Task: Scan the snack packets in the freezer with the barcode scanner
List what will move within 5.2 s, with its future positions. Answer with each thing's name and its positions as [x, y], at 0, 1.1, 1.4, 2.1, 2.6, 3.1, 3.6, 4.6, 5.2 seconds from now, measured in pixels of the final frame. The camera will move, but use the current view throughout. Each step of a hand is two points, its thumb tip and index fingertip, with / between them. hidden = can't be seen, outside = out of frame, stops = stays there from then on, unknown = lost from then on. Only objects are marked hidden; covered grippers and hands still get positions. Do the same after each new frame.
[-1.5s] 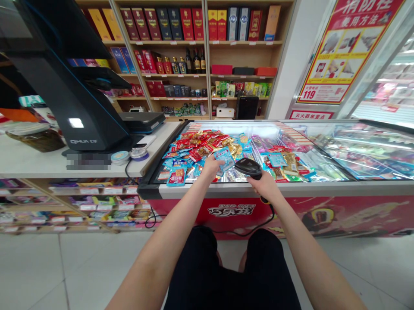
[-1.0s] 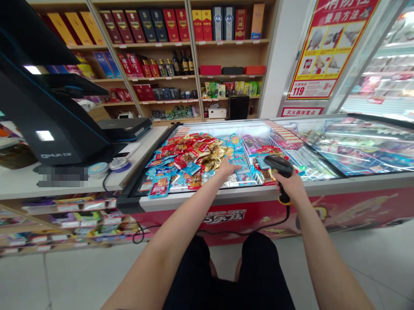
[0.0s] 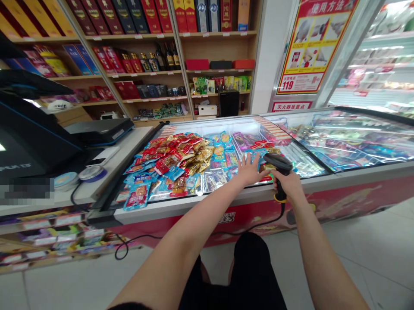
black handheld barcode scanner: [279, 167] [213, 179] [211, 179] [209, 180] [210, 179] [219, 177] [267, 169] [252, 172] [214, 180]
red and gold snack packet: hidden [162, 167] [161, 173] [176, 171] [179, 170] [188, 168] [230, 169] [242, 181] hidden
left hand: [269, 171]/[257, 153] [169, 170]/[168, 162] [178, 171]/[171, 171] [190, 175]/[183, 175] [192, 174]/[185, 175] [198, 174]/[194, 174] [235, 173]/[231, 169] [200, 171]/[199, 163] [148, 195]/[138, 187]
right hand: [268, 170]/[274, 174] [207, 189]/[215, 189] [205, 188]/[213, 188] [203, 189]/[210, 194] [205, 189]/[212, 194] [213, 187]/[220, 192] [258, 173]/[263, 180] [243, 177]/[249, 182] [206, 189]/[215, 191]

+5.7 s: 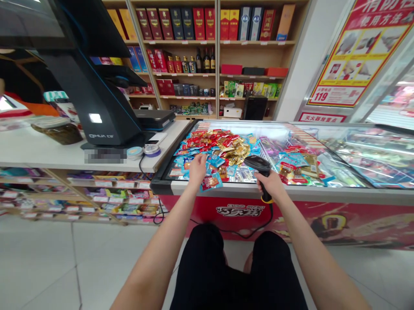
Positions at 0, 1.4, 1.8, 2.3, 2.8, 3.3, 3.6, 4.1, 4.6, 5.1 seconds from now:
black handheld barcode scanner: [260, 167] [265, 165] [264, 164] [259, 164] [259, 164] [271, 163] [294, 162] [310, 165] [286, 162] [257, 162]
blue and red snack packet: hidden [228, 164] [229, 157] [233, 157] [235, 158] [239, 157] [255, 159] [283, 159] hidden hidden
right hand: [252, 174]/[259, 177] [257, 172]/[263, 174] [256, 172]/[263, 174] [253, 172]/[257, 176] [254, 173]/[258, 179] [263, 170]/[269, 175] [284, 166]/[289, 172] [299, 167]/[303, 172] [276, 167]/[281, 172] [249, 168]/[254, 171]

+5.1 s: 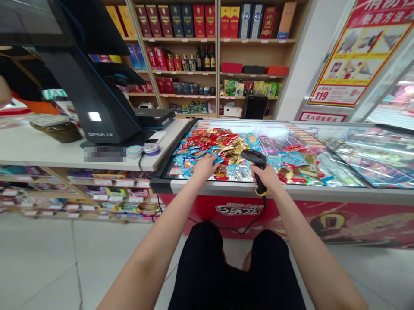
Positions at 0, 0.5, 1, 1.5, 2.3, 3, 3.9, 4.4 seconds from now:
black handheld barcode scanner: [256, 161] [254, 161] [255, 162] [255, 162] [253, 161] [251, 161] [305, 159] [303, 163]
blue snack packet with clear window: [214, 162] [212, 155] [212, 152] [217, 158] [225, 154] [226, 156] [269, 154] [277, 158]
left hand: [218, 164]/[218, 160] [206, 146]/[208, 148] [215, 150]/[209, 150] [221, 155]/[218, 160] [225, 160]/[220, 157] [223, 159]/[223, 156] [272, 157]/[266, 153] [266, 162]/[267, 157]

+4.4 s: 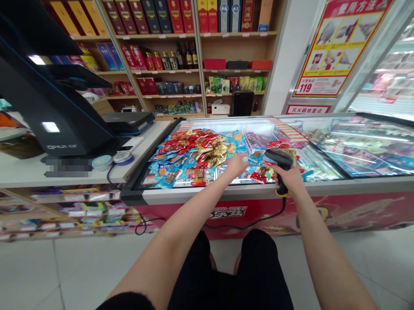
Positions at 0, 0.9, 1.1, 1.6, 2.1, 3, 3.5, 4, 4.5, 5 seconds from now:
black handheld barcode scanner: [281, 162] [231, 168] [231, 169] [232, 168] [232, 168] [227, 167] [230, 168] [243, 166] [289, 161] [280, 163]
blue snack packet: hidden [174, 166] [175, 165] [188, 162] [193, 159] [205, 160] [208, 160] [217, 158] [259, 152] [259, 158]
left hand: [247, 162]/[248, 157] [178, 163]/[178, 164] [175, 161]/[178, 163] [185, 155]/[185, 153] [194, 163]/[195, 159] [205, 164]/[209, 161] [208, 163]/[211, 161] [216, 164]/[218, 163] [259, 156]/[255, 150] [238, 163]/[239, 157]
right hand: [270, 166]/[276, 170] [223, 177]/[231, 179] [222, 178]/[230, 180] [224, 177]/[232, 179] [224, 176]/[231, 179] [220, 177]/[227, 183] [224, 177]/[230, 185] [236, 174]/[242, 178] [278, 165]/[283, 169] [269, 167]/[275, 173]

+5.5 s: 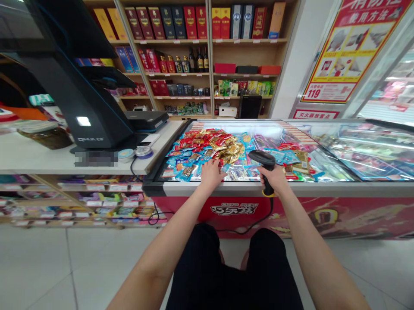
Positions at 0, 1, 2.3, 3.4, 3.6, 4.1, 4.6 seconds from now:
black handheld barcode scanner: [265, 162] [253, 163] [238, 171] [270, 162] [288, 161] [298, 164] [278, 164]
red snack packet: [219, 166] [214, 159] [212, 158] [235, 162] [249, 159] [269, 163] [261, 164]
left hand: [225, 173]/[220, 162] [215, 171]/[214, 168] [207, 146]/[207, 148] [230, 157]/[229, 155] [244, 156]/[243, 153] [264, 169]/[261, 156] [227, 167]/[224, 160]
right hand: [256, 169]/[262, 173] [245, 170]/[252, 173] [237, 179]/[238, 174] [263, 170]/[269, 173] [278, 166]/[284, 170] [287, 167]/[292, 171] unknown

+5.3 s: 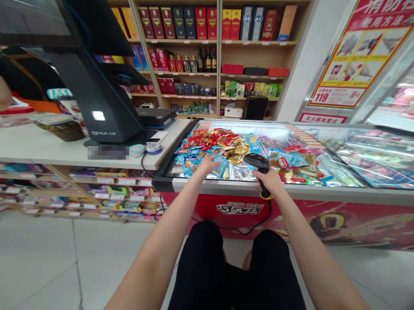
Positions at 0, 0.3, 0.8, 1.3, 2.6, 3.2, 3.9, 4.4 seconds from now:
black handheld barcode scanner: [259, 165] [252, 166] [251, 168] [250, 172] [263, 173] [293, 169] [259, 165] [256, 164]
light blue snack packet: [219, 165] [220, 156] [227, 155] [227, 157] [235, 158] hidden hidden hidden
blue snack packet with brown contents: hidden hidden hidden hidden hidden hidden [200, 157] [207, 149]
left hand: [223, 165]/[217, 161] [225, 155]/[220, 154] [228, 160]/[226, 154] [228, 159]/[224, 155] [238, 161]/[234, 158] unknown
right hand: [250, 172]/[258, 174] [245, 172]/[252, 174] [245, 175]/[249, 176] [245, 178]/[249, 178] [257, 181]/[262, 181] [284, 175]/[289, 176] [251, 170]/[257, 171] [248, 170]/[253, 171]

